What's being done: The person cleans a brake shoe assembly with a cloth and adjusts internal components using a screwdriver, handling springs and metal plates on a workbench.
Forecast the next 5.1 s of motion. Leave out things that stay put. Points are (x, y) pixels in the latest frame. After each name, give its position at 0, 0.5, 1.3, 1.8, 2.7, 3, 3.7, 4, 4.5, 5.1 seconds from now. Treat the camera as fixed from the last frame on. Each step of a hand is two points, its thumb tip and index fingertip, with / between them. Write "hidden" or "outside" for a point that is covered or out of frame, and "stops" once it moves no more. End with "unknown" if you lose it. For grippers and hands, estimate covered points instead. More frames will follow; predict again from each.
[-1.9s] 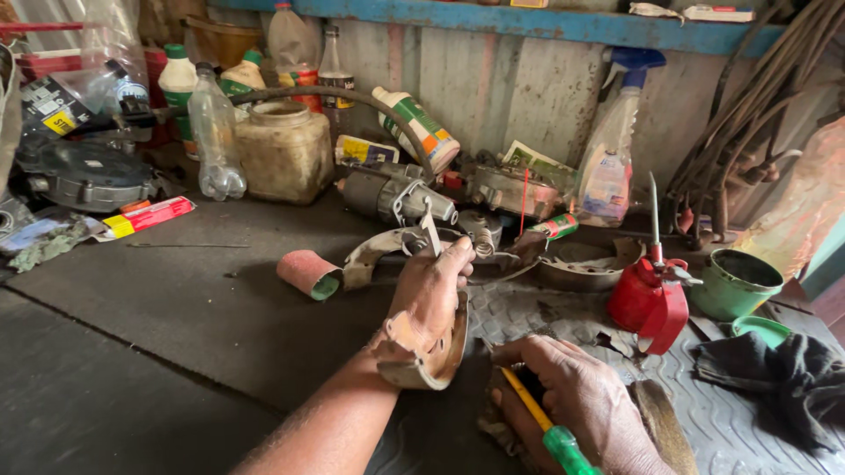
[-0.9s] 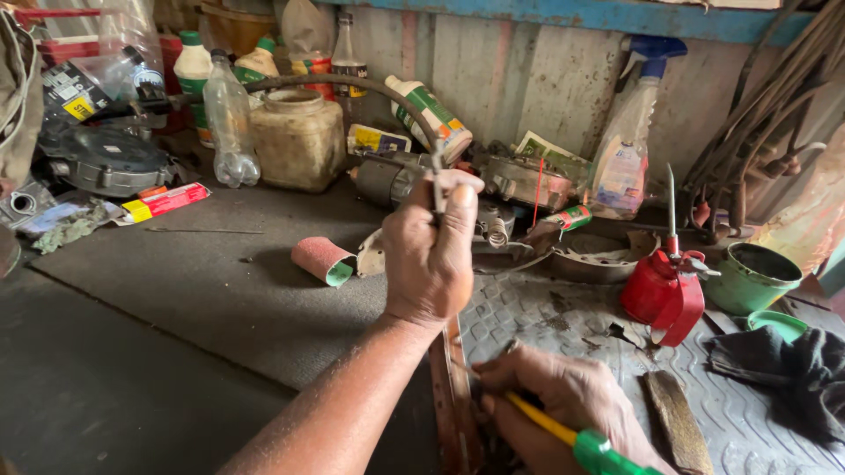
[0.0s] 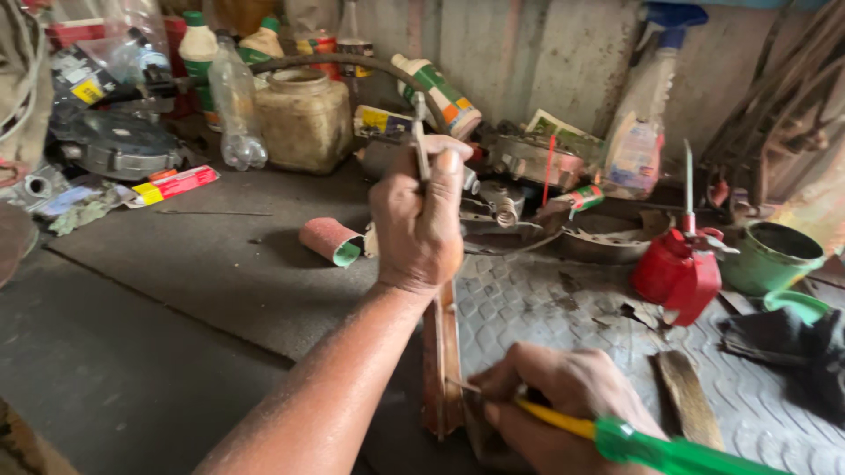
rusty curved brake shoe with lever: (442, 323) (427, 322) (456, 373) (453, 363) (455, 363) (458, 368) (453, 363) (454, 368) (457, 367) (450, 365)
green and yellow screwdriver: (598, 431) (637, 346) (585, 296) (577, 298) (577, 298) (577, 298) (576, 278) (610, 231) (614, 235) (556, 272)
dirty beige cloth: (491, 442) (491, 442) (491, 442) (637, 392) (494, 358) (472, 374) (499, 326) (501, 334) (505, 332) (477, 338)
left hand: (455, 151)/(468, 149) (462, 147)/(472, 146) (513, 271)/(504, 241) (475, 273)/(468, 270) (459, 269)/(457, 271) (453, 268)/(451, 271) (467, 255)/(452, 276) (489, 267)/(456, 278) (476, 265)/(451, 283) (469, 267)/(449, 293)
right hand: (496, 412)/(501, 400) (529, 396)/(516, 390) (574, 312)/(611, 333) (596, 377)/(590, 335) (492, 269)/(493, 275) (454, 317)/(447, 296) (588, 292)/(583, 285) (622, 234)/(615, 269) (546, 257)/(563, 242) (495, 295)/(502, 282)

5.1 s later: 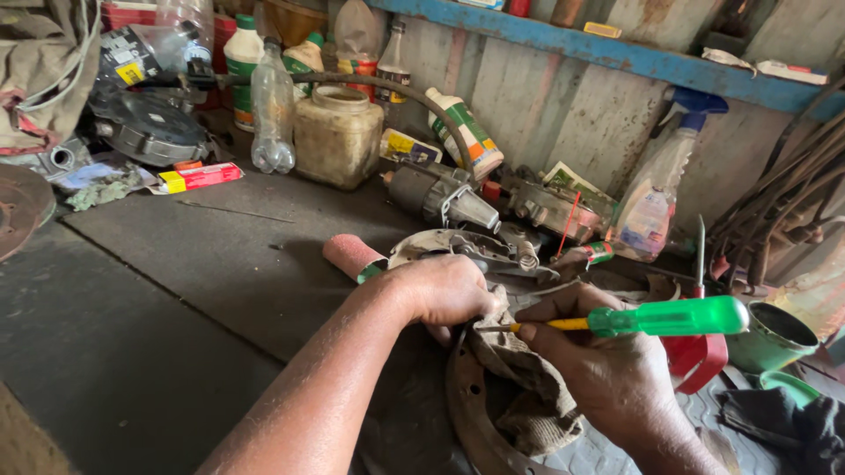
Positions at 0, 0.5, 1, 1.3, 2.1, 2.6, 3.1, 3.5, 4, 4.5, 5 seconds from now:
rusty curved brake shoe with lever: (469, 398) (471, 396) (471, 399) (472, 400) (472, 403) (470, 404) (471, 403) (466, 404) (455, 415) (457, 406) (450, 394)
green and yellow screwdriver: (590, 323) (614, 352) (596, 374) (594, 367) (601, 393) (611, 360) (614, 381) (616, 383) (619, 388) (631, 355) (682, 378)
dirty beige cloth: (531, 380) (525, 381) (513, 373) (513, 384) (512, 371) (515, 406) (517, 400) (506, 405) (503, 419) (525, 419) (518, 407)
left hand: (500, 304)/(475, 326) (473, 322)/(476, 332) (470, 324)/(471, 331) (471, 322)/(471, 330) (474, 322)/(469, 329) (477, 323)/(471, 331) (481, 327)/(494, 316) (496, 317)/(509, 306) (528, 318)/(518, 315) stops
right hand: (526, 336)/(534, 324) (521, 339)/(534, 336) (508, 353)/(524, 347) (511, 353)/(520, 345) (505, 365)/(517, 360) (513, 359)/(528, 357) (514, 366)/(524, 369) (517, 370)/(520, 365) (508, 379)/(519, 376) (529, 352)/(540, 346) (566, 356)/(560, 348)

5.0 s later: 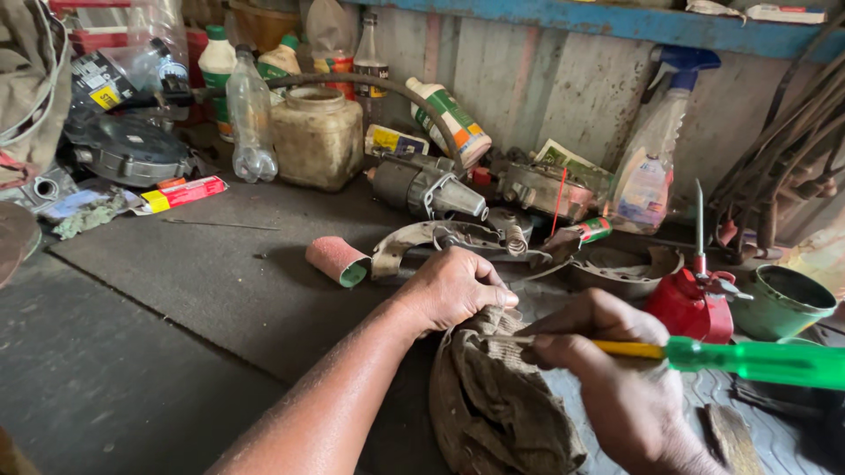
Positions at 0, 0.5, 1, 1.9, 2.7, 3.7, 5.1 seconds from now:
rusty curved brake shoe with lever: (441, 388) (443, 394) (444, 400) (439, 406) (443, 387) stops
green and yellow screwdriver: (665, 352) (610, 364) (606, 375) (605, 360) (602, 345) (611, 349) (649, 355)
dirty beige cloth: (506, 396) (495, 399) (490, 400) (490, 421) (522, 411) (526, 380) (537, 378)
right hand: (549, 340)/(543, 332) (507, 350)/(512, 344) (495, 363)/(505, 365) (504, 395)/(512, 392) (520, 335)/(533, 328) (526, 330)/(537, 328) (554, 332)/(568, 328)

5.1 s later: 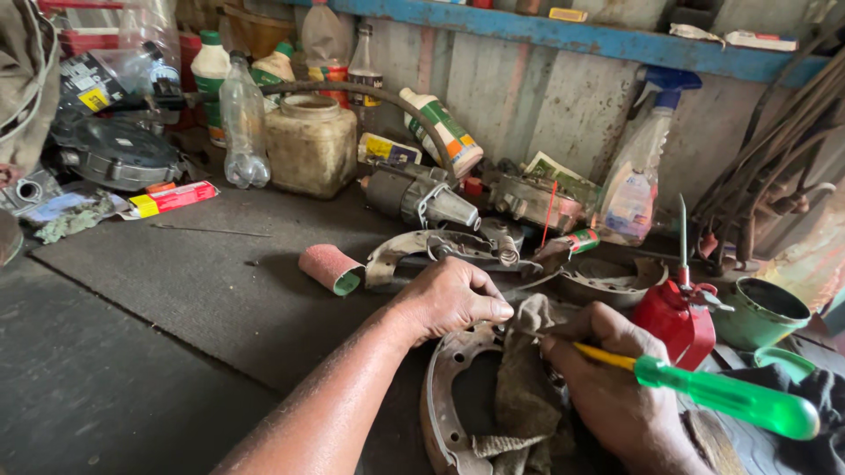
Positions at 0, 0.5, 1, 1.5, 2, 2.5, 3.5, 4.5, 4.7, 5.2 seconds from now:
rusty curved brake shoe with lever: (438, 393) (439, 393) (439, 393) (438, 396) (433, 402) (437, 416) (419, 411) (420, 417) (423, 419) (429, 393)
green and yellow screwdriver: (638, 367) (631, 380) (629, 391) (590, 385) (576, 397) (594, 391) (717, 365) (576, 418) (560, 437) (608, 385)
dirty beige cloth: (528, 389) (527, 391) (520, 388) (497, 391) (477, 394) (479, 404) (482, 426) (465, 425) (468, 420) (503, 397)
right hand: (545, 343)/(559, 339) (543, 351)/(551, 344) (522, 356)/(529, 349) (496, 362)/(499, 346) (480, 378)/(494, 369) (484, 392)/(495, 380) (605, 296)/(609, 289) (470, 399)/(481, 387) (471, 406)/(478, 387) (530, 352)/(544, 334)

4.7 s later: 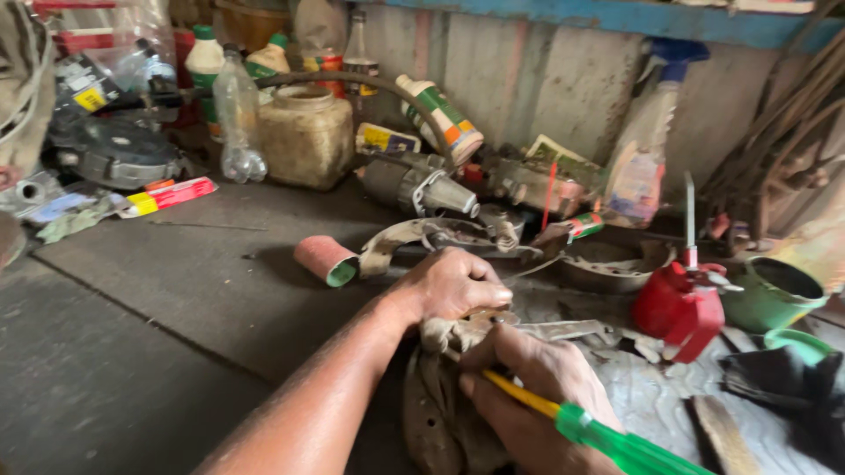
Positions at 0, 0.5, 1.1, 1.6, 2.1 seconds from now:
rusty curved brake shoe with lever: (422, 401) (428, 376) (441, 370) (441, 357) (441, 357)
green and yellow screwdriver: (560, 416) (609, 363) (655, 368) (550, 409) (737, 323)
dirty beige cloth: (469, 402) (504, 379) (526, 363) (503, 371) (569, 223)
left hand: (503, 299)/(498, 300) (509, 292)/(495, 301) (500, 299)/(499, 295) (481, 234)/(487, 252) (608, 231)/(606, 186)
right hand: (470, 387)/(476, 368) (529, 332)/(543, 314) (568, 306)/(577, 297) (506, 365)/(513, 344) (644, 226)/(599, 211)

